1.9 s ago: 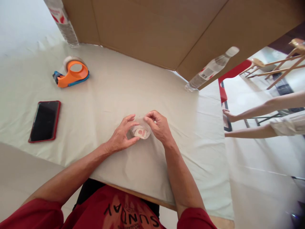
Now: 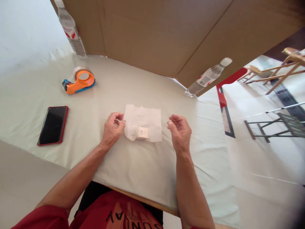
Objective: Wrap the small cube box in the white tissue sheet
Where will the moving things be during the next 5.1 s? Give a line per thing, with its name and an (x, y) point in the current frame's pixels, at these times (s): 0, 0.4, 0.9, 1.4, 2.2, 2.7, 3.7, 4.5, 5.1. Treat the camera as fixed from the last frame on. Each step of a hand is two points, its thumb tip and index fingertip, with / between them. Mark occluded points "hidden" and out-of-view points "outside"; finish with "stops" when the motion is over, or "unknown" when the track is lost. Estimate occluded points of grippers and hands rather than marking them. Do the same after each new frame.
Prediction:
small cream cube box: (143, 132) (143, 132) (143, 133) (176, 134) (177, 135) (175, 134) (140, 129) (139, 129) (142, 131)
white tissue sheet: (143, 124) (143, 129) (140, 131) (140, 131) (140, 131) (140, 131) (140, 131) (141, 130) (144, 124)
left hand: (125, 122)/(124, 117) (131, 128)/(135, 120) (138, 147)/(142, 126) (136, 149)/(140, 125) (136, 143)/(139, 129) (135, 144)/(139, 125) (135, 143)/(138, 120) (130, 141)/(133, 140) (138, 130)/(135, 132)
right hand: (166, 122)/(168, 116) (150, 147)/(146, 141) (144, 138)/(144, 126) (176, 137)/(185, 127) (139, 143)/(145, 128) (171, 134)/(176, 126) (141, 135)/(142, 122) (140, 135)/(143, 121) (145, 132)/(147, 133)

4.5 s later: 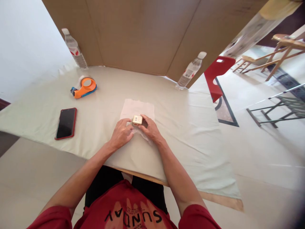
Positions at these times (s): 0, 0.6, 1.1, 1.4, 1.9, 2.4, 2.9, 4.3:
small cream cube box: (137, 120) (139, 120) (140, 133) (140, 134) (137, 133) (137, 133) (135, 134) (142, 134)
white tissue sheet: (138, 119) (139, 113) (140, 122) (140, 122) (140, 122) (139, 123) (142, 123) (147, 125)
left hand: (131, 131)/(133, 131) (136, 121)/(134, 123) (137, 131)/(134, 134) (137, 131)/(135, 133) (131, 129)/(130, 131) (125, 131)/(117, 127) (127, 131)/(124, 132) (138, 136)/(139, 136)
right hand: (139, 125)/(140, 115) (142, 121)/(144, 123) (143, 131)/(145, 133) (146, 128)/(146, 129) (139, 139)/(136, 134) (138, 138)/(135, 131) (137, 135)/(135, 134) (154, 133)/(160, 128)

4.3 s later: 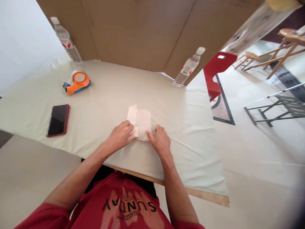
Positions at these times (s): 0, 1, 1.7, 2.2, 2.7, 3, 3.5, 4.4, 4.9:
white tissue sheet: (140, 123) (137, 123) (134, 119) (135, 123) (135, 123) (134, 123) (134, 131) (134, 129) (134, 126)
left hand: (131, 133)/(132, 133) (131, 133)/(133, 131) (132, 132)/(134, 121) (133, 132)/(136, 119) (133, 132)/(136, 127) (133, 131)/(134, 129) (134, 131)/(131, 121) (133, 128)/(131, 129) (130, 125)/(127, 115)
right hand: (148, 130)/(154, 125) (141, 128)/(142, 131) (134, 137)/(129, 126) (140, 124)/(135, 123) (138, 116)/(140, 113) (135, 114)/(136, 116) (136, 131)/(131, 131) (136, 128)/(134, 123) (133, 127)/(136, 116)

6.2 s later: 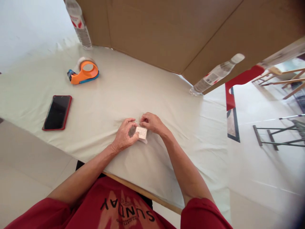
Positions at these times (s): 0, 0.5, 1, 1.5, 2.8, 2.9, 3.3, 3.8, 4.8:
small cream cube box: (141, 133) (141, 134) (142, 133) (142, 134) (141, 137) (140, 137) (139, 136) (139, 134) (137, 143)
left hand: (136, 132)/(137, 127) (138, 134)/(138, 126) (138, 133)/(138, 121) (138, 133)/(138, 122) (138, 135)/(137, 116) (138, 136)/(138, 117) (139, 138)/(139, 118) (137, 139)/(140, 118) (140, 136)/(140, 120)
right hand: (142, 124)/(141, 124) (144, 124)/(143, 127) (140, 134)/(140, 124) (142, 135)/(141, 126) (143, 139)/(146, 126) (146, 137)/(146, 127) (146, 133)/(144, 132) (145, 128)/(142, 130) (151, 112)/(150, 117)

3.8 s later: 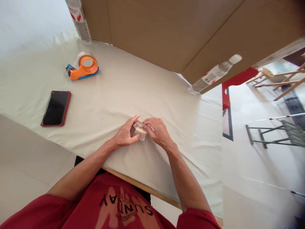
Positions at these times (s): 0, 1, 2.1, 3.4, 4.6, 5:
small cream cube box: (140, 130) (139, 138) (144, 134) (144, 134) (161, 131) (182, 137)
white tissue sheet: (140, 130) (143, 128) (147, 125) (145, 123) (143, 133) (143, 133)
left hand: (137, 135)/(141, 115) (141, 133)/(141, 117) (135, 123)/(136, 116) (127, 120)/(128, 114) (136, 148)/(140, 125) (138, 148)/(141, 126)
right hand: (145, 125)/(142, 126) (152, 109)/(151, 114) (157, 120)/(155, 124) (164, 122)/(167, 116) (157, 134)/(161, 124) (177, 140)/(185, 130)

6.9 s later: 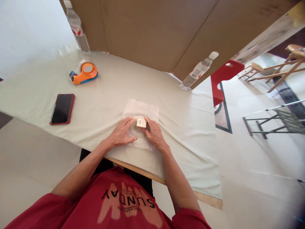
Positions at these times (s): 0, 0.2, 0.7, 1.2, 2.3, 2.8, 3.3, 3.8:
small cream cube box: (141, 123) (142, 122) (142, 123) (142, 123) (140, 132) (140, 130) (137, 127) (138, 128)
white tissue sheet: (141, 123) (141, 123) (141, 123) (144, 114) (142, 121) (142, 121) (139, 120) (144, 121)
left hand: (135, 138)/(136, 119) (129, 143)/(133, 126) (128, 137)/(133, 134) (131, 122)/(133, 120) (140, 126)/(140, 128) (141, 125)/(139, 127) (124, 123)/(119, 121) (132, 124)/(131, 124)
right hand: (144, 129)/(143, 117) (145, 130)/(145, 117) (149, 143)/(144, 139) (151, 123)/(150, 125) (146, 129)/(148, 133) (146, 133)/(142, 129) (136, 132)/(134, 128) (135, 132)/(134, 125)

